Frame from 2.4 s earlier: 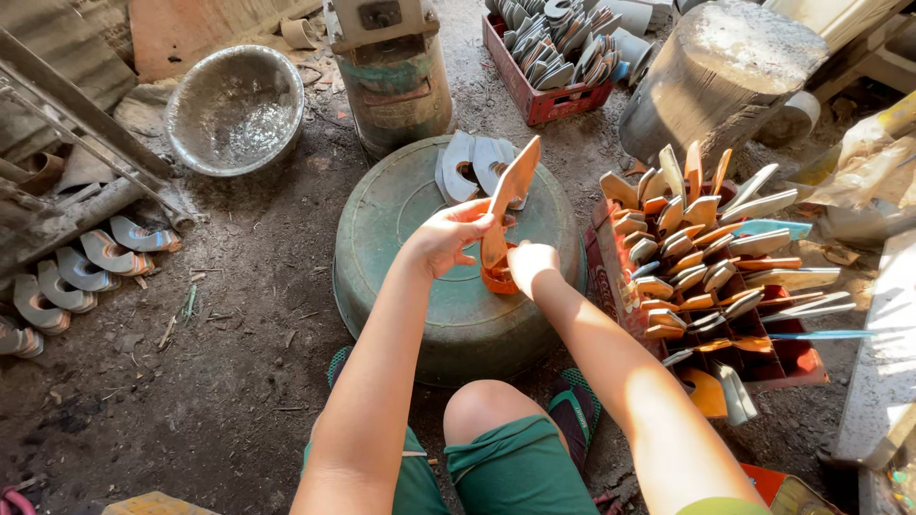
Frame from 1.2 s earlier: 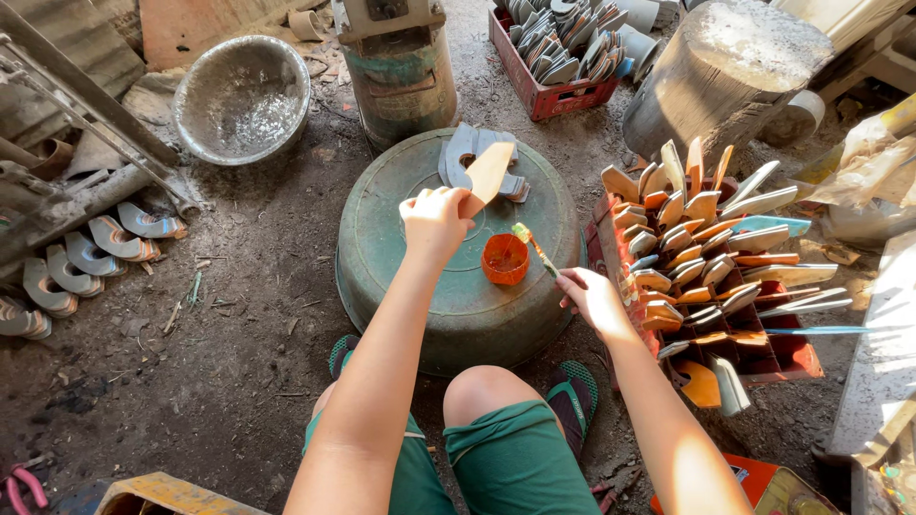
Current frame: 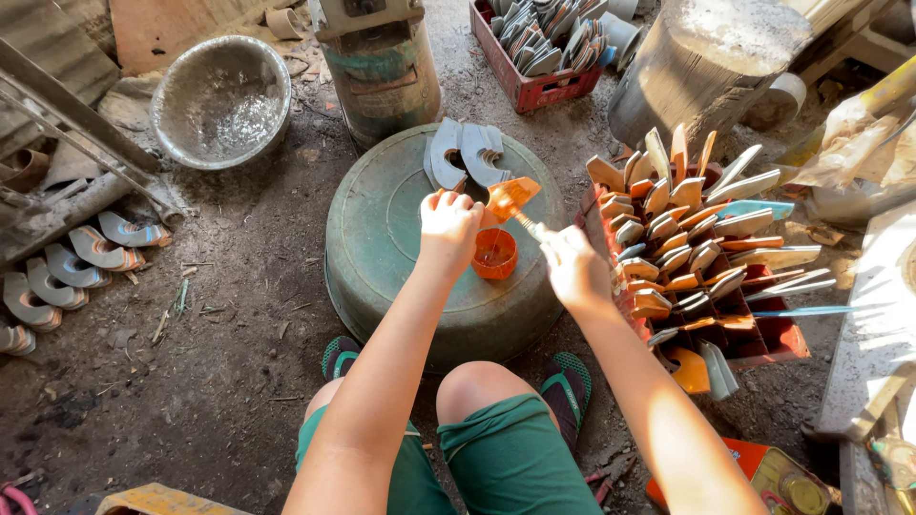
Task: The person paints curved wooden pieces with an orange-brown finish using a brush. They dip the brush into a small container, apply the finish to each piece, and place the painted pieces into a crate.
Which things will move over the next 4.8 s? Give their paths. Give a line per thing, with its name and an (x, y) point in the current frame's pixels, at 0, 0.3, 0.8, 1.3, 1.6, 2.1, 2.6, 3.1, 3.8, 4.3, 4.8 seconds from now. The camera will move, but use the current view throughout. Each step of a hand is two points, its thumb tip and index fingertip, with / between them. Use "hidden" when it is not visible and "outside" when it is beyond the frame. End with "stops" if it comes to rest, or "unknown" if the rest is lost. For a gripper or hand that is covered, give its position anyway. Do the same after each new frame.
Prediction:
curved orange wooden piece: (507, 199) (511, 205) (509, 197) (509, 200) (512, 198) (481, 181) (481, 184) (468, 175) (460, 174) (471, 187) (468, 188)
green toothbrush used as a brush: (530, 225) (529, 222) (551, 215) (564, 211) (563, 204) (559, 196) (536, 198) (510, 237) (526, 237) (520, 219) (531, 218)
left hand: (471, 221)/(477, 216) (470, 225)/(478, 217) (469, 228)/(480, 211) (473, 230)/(484, 212) (467, 227)/(481, 211) (458, 200)/(478, 196) (461, 196)/(481, 194) (437, 186)/(464, 195) (435, 182)/(462, 190) (451, 194)/(470, 201) (452, 194)/(467, 197)
right hand: (548, 243)/(544, 228) (547, 240)/(545, 228) (558, 243)/(557, 229) (579, 230)/(578, 214) (574, 230)/(571, 218) (566, 221)/(568, 200) (554, 224)/(553, 205) (539, 237)/(526, 235) (545, 252)/(535, 247) (534, 242)/(534, 225) (539, 242)/(542, 227)

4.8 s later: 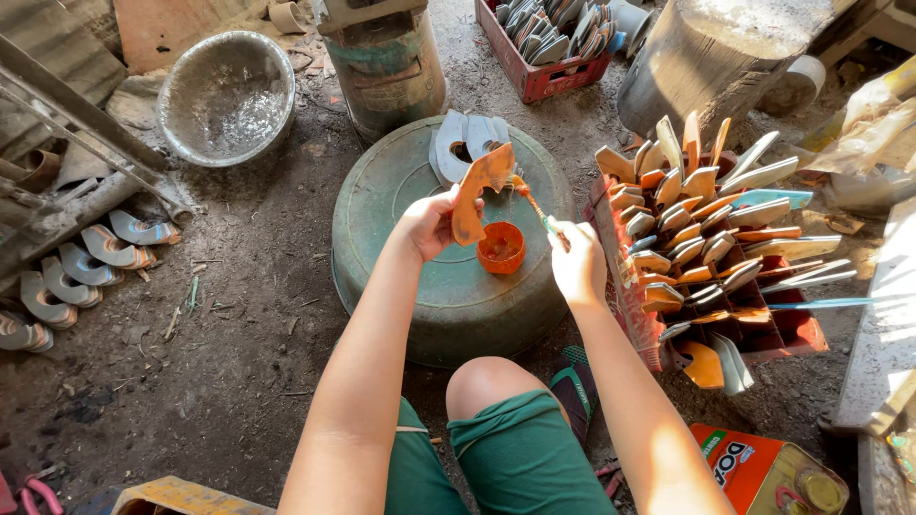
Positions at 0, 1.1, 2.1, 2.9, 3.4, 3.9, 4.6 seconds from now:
curved orange wooden piece: (475, 182) (477, 188) (473, 185) (475, 190) (477, 192) (480, 194) (505, 189)
green toothbrush used as a brush: (540, 212) (536, 213) (545, 202) (563, 201) (555, 210) (556, 202) (566, 217)
left hand: (459, 188)/(475, 191) (460, 188)/(479, 199) (449, 183)/(470, 194) (451, 186)/(469, 196) (452, 196)/(470, 195) (459, 193)/(476, 201) (484, 220)/(484, 204)
right hand: (549, 236)/(551, 220) (556, 234)/(553, 219) (557, 225)/(558, 213) (575, 220)/(576, 203) (567, 234)/(568, 217) (566, 220)/(567, 203) (582, 242)/(572, 231)

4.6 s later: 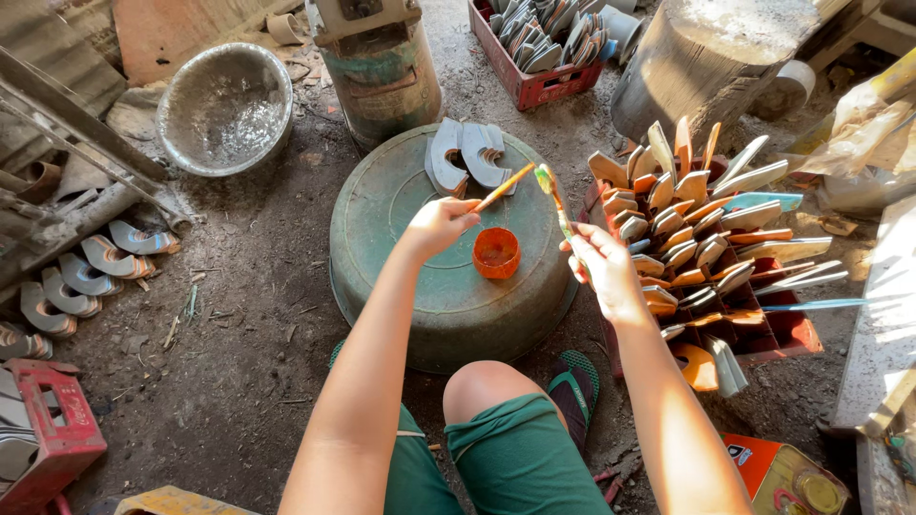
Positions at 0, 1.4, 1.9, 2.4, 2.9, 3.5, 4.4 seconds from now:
curved orange wooden piece: (501, 189) (549, 251) (545, 221) (522, 202) (469, 182) (472, 182) (482, 188)
green toothbrush used as a brush: (561, 216) (584, 220) (591, 212) (555, 205) (498, 248) (544, 259) (518, 220)
left hand: (480, 220)/(480, 204) (520, 241)/(539, 241) (517, 213)/(481, 167) (529, 210)/(527, 204) (437, 198)/(433, 181) (448, 205)/(434, 188) (466, 212)/(455, 202)
right hand: (578, 240)/(568, 230) (595, 245)/(558, 259) (588, 245)/(557, 240) (540, 246)/(534, 225) (517, 248)/(517, 249) (558, 261)/(557, 280) (526, 238)/(534, 231)

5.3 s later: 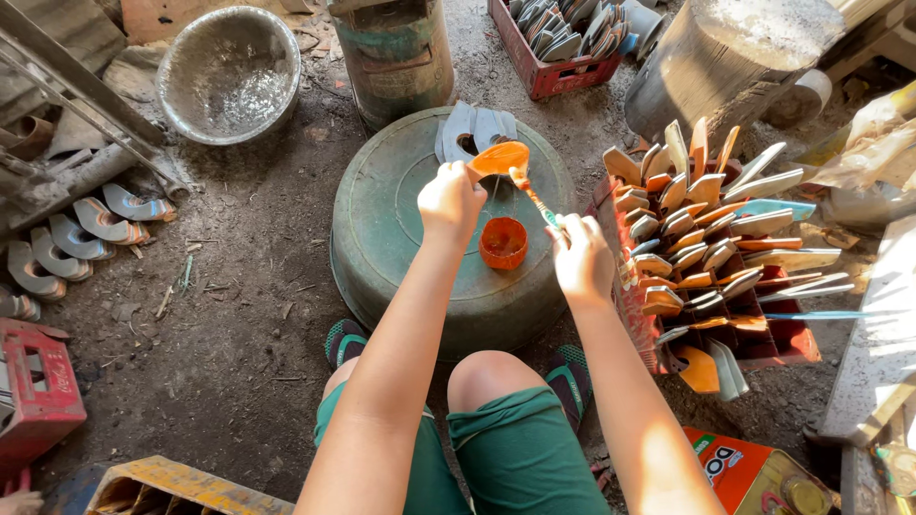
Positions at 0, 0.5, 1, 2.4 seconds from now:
curved orange wooden piece: (495, 160) (531, 167) (543, 160) (483, 152)
green toothbrush used as a brush: (541, 207) (585, 156) (615, 139) (519, 228)
left hand: (476, 186)/(464, 179) (507, 192)/(495, 180) (522, 214)/(484, 136) (462, 197)/(444, 170)
right hand: (553, 228)/(564, 224) (552, 189)/(585, 181) (577, 169)/(600, 164) (537, 230)/(543, 231)

